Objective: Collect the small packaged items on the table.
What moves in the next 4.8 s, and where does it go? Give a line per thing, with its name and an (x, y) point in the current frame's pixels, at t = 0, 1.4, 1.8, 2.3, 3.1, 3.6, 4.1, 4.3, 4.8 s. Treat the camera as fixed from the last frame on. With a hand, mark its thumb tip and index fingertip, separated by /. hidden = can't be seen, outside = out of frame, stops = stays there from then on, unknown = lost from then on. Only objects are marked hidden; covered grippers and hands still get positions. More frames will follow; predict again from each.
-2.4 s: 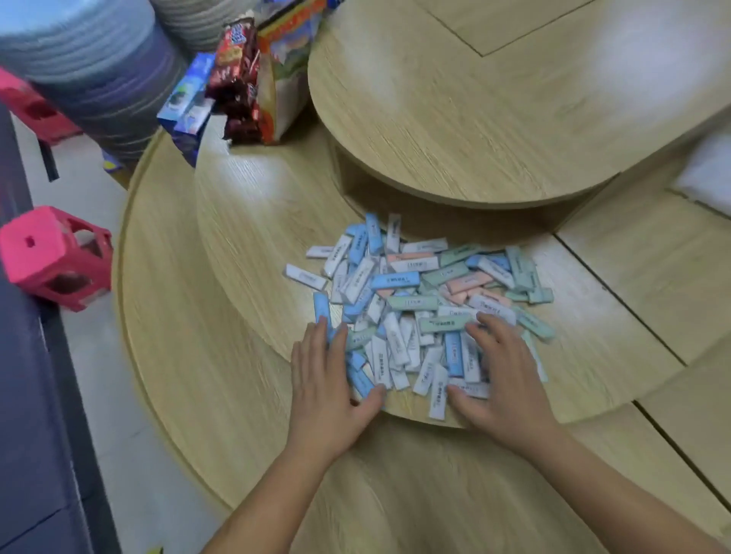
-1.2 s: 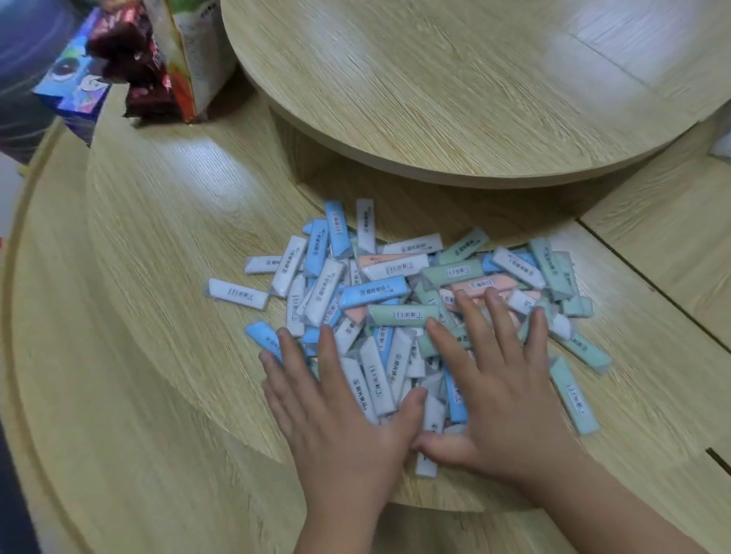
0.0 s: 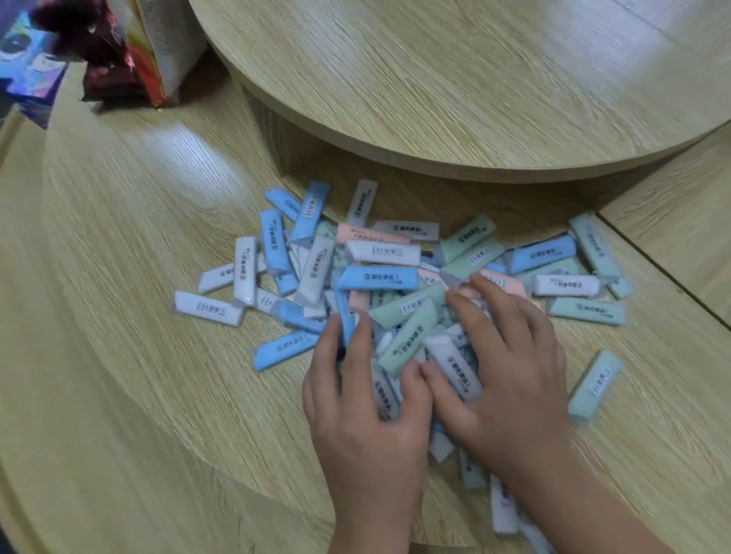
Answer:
bunch of small packaged erasers: (420, 348) (415, 295) (441, 310) outside outside outside outside outside outside
left hand: (409, 364)/(366, 318) (423, 315)/(394, 280) (454, 349)/(432, 288) outside outside outside outside outside outside
right hand: (424, 356)/(452, 295) (421, 324)/(414, 247) (449, 351)/(440, 253) outside outside outside outside outside outside

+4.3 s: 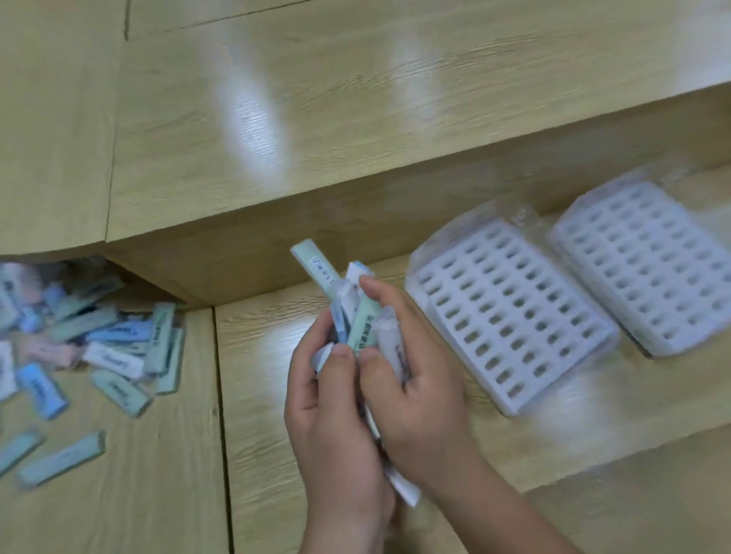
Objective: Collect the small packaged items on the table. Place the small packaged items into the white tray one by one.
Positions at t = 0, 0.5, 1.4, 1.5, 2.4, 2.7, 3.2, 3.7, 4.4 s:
bunch of small packaged erasers: (358, 320) (437, 285) (445, 284) (458, 300) (458, 300) (458, 300) (458, 300) hidden hidden
white packaged eraser: hidden hidden hidden hidden (477, 406) (477, 406) (450, 397) (568, 276) (568, 197)
white packaged eraser: hidden hidden hidden hidden hidden (515, 396) (508, 382) (708, 253) (583, 180)
left hand: (349, 351)/(340, 307) (441, 303)/(433, 266) (453, 311)/(428, 265) (498, 302)/(472, 273) (650, 331)/(589, 266) (449, 389)/(401, 366) (451, 398)/(415, 383) (543, 285)/(540, 273) (551, 197)/(551, 190)
right hand: (367, 348)/(357, 279) (460, 298)/(452, 246) (515, 324)/(456, 268) (618, 331)/(548, 280) (726, 310)/(676, 277) (527, 426)/(508, 370) (493, 407)/(486, 350) (724, 248)/(677, 250) (582, 181)/(574, 173)

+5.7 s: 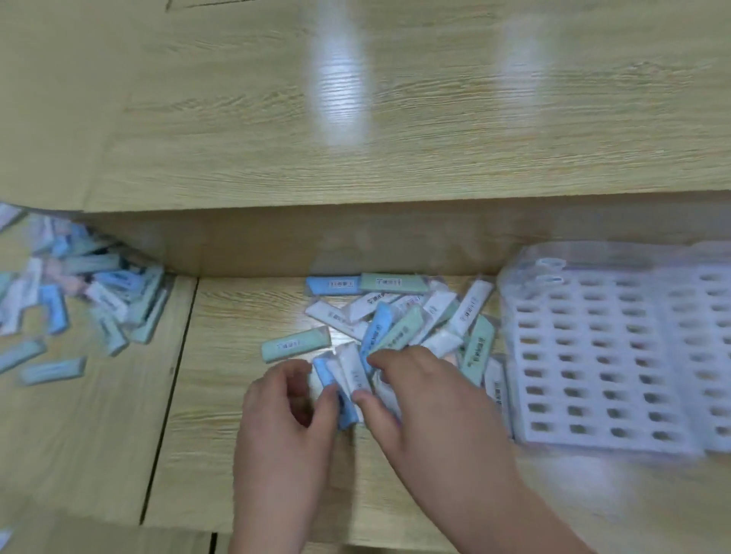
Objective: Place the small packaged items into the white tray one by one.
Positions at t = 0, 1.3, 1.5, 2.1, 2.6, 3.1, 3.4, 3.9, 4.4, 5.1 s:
white packaged eraser: (353, 371) (416, 323) (545, 282) (553, 306) (559, 307) (544, 315) stops
white packaged eraser: (386, 394) (543, 352) (635, 304) (559, 283) (548, 289) (541, 296) (548, 300) stops
white packaged eraser: hidden hidden hidden hidden hidden hidden hidden (396, 410) (382, 389) (454, 372)
white packaged eraser: hidden hidden hidden hidden hidden hidden hidden (434, 361) (419, 355) (535, 371)
left hand: (334, 384)/(316, 369) (426, 334)/(416, 327) (541, 297)/(555, 294) (539, 313)/(544, 298) (546, 310)/(542, 301) (519, 332)/(518, 325) (502, 337)/(490, 308) (420, 427)/(385, 419) (392, 393)/(376, 408) (483, 401)/(455, 389)
right hand: (347, 389)/(358, 358) (551, 343)/(555, 354) (630, 310)/(639, 309) (565, 294)/(559, 287) (564, 297)/(544, 294) (561, 308)/(548, 308) (589, 320)/(582, 291) (418, 436)/(433, 404) (443, 359)/(433, 339) (545, 378)/(549, 341)

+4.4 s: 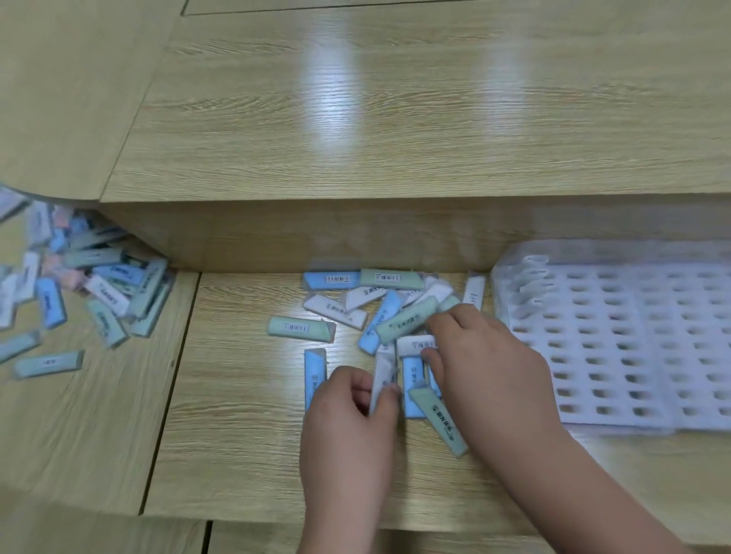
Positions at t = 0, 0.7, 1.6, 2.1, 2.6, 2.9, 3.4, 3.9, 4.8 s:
white packaged eraser: (383, 377) (455, 352) (535, 335) (537, 335) (544, 337) stops
white packaged eraser: (417, 345) (529, 347) (554, 310) (546, 319) stops
white packaged eraser: (335, 311) (335, 311) (335, 311) (335, 311) (335, 311) (335, 311) (336, 310) (321, 299) (533, 358)
white packaged eraser: hidden hidden (380, 362) (380, 362) (380, 362) (380, 362) (389, 341) (405, 335) (582, 346)
left hand: (392, 381)/(377, 394) (481, 377)/(455, 369) (525, 342)/(519, 333) (527, 347)/(521, 338) (448, 360)/(449, 340) (336, 348)/(328, 318) (319, 315)/(310, 295) (297, 305)/(300, 296) (530, 366)/(550, 349)
right hand: (439, 349)/(430, 330) (537, 353)/(539, 323) (551, 322)/(547, 294) (564, 326)/(552, 312) (566, 364)/(549, 339) (386, 362)/(398, 330) (375, 345)/(396, 323) (422, 335)/(424, 348) (595, 352)/(598, 317)

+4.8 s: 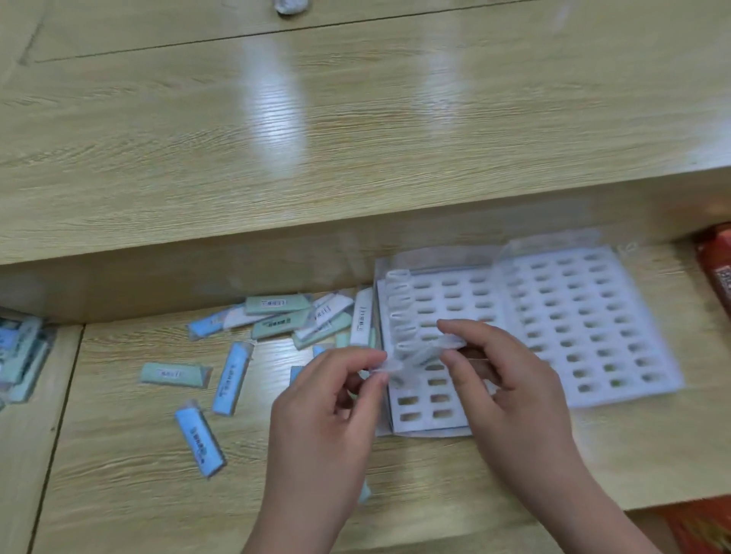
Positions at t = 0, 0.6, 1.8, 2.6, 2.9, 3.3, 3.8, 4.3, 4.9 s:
white packaged eraser: (391, 369) (392, 369) (410, 378) stops
white packaged eraser: (432, 351) (408, 361) stops
white packaged eraser: (242, 316) (242, 316) (242, 316) (190, 306) (299, 374) (405, 405) (416, 415) stops
white packaged eraser: hidden hidden hidden (280, 340) (425, 378) (445, 384) (420, 386) (417, 395) (413, 387)
left hand: (387, 378)/(392, 362) (395, 379)/(391, 363) (207, 336)/(199, 312) (172, 317)/(150, 310) (274, 372)/(267, 339) (391, 413)/(398, 381) (388, 420)/(402, 383) (409, 420)/(407, 414) (404, 420)/(410, 414)
right hand: (445, 355)/(435, 323) (425, 368)/(423, 360) (327, 339)/(309, 281) (278, 343)/(280, 334) (471, 384)/(455, 339) (458, 390)/(469, 365) (432, 397)/(423, 384) (435, 398)/(417, 388) (429, 386)/(409, 380)

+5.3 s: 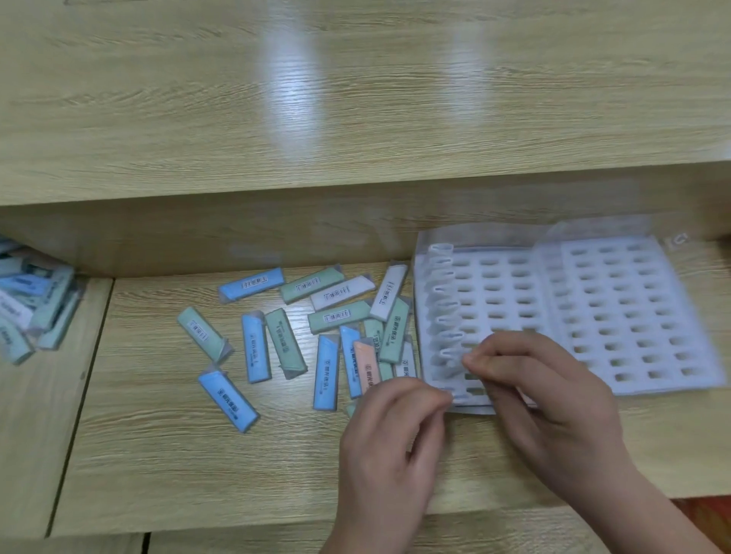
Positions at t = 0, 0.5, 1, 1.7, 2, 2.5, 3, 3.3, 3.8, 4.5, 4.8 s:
blue packaged eraser: (228, 400) (228, 400) (228, 400) (209, 391) (221, 395) (468, 403) (642, 381) (662, 397) (584, 296) (562, 271) (634, 233)
blue packaged eraser: (327, 372) (327, 372) (327, 372) (304, 355) (322, 429) (587, 433) (677, 405) (710, 423) (706, 306) (637, 232) (636, 217)
left hand: (436, 401)/(445, 392) (428, 399)/(442, 368) (227, 396)/(186, 390) (224, 386)/(205, 395) (238, 393)/(229, 375) (463, 418)/(458, 404) (646, 414)/(651, 365) (656, 384)/(671, 333) (563, 302)/(586, 293) (539, 290)/(568, 269) (613, 252)/(638, 227)
right hand: (485, 367)/(468, 358) (506, 379)/(461, 350) (312, 391)/(326, 356) (293, 350)/(295, 321) (320, 431)/(325, 404) (591, 434)/(607, 423) (666, 404)/(680, 392) outside/(666, 385) outside/(694, 284) (650, 237)/(682, 213) (640, 221)/(659, 201)

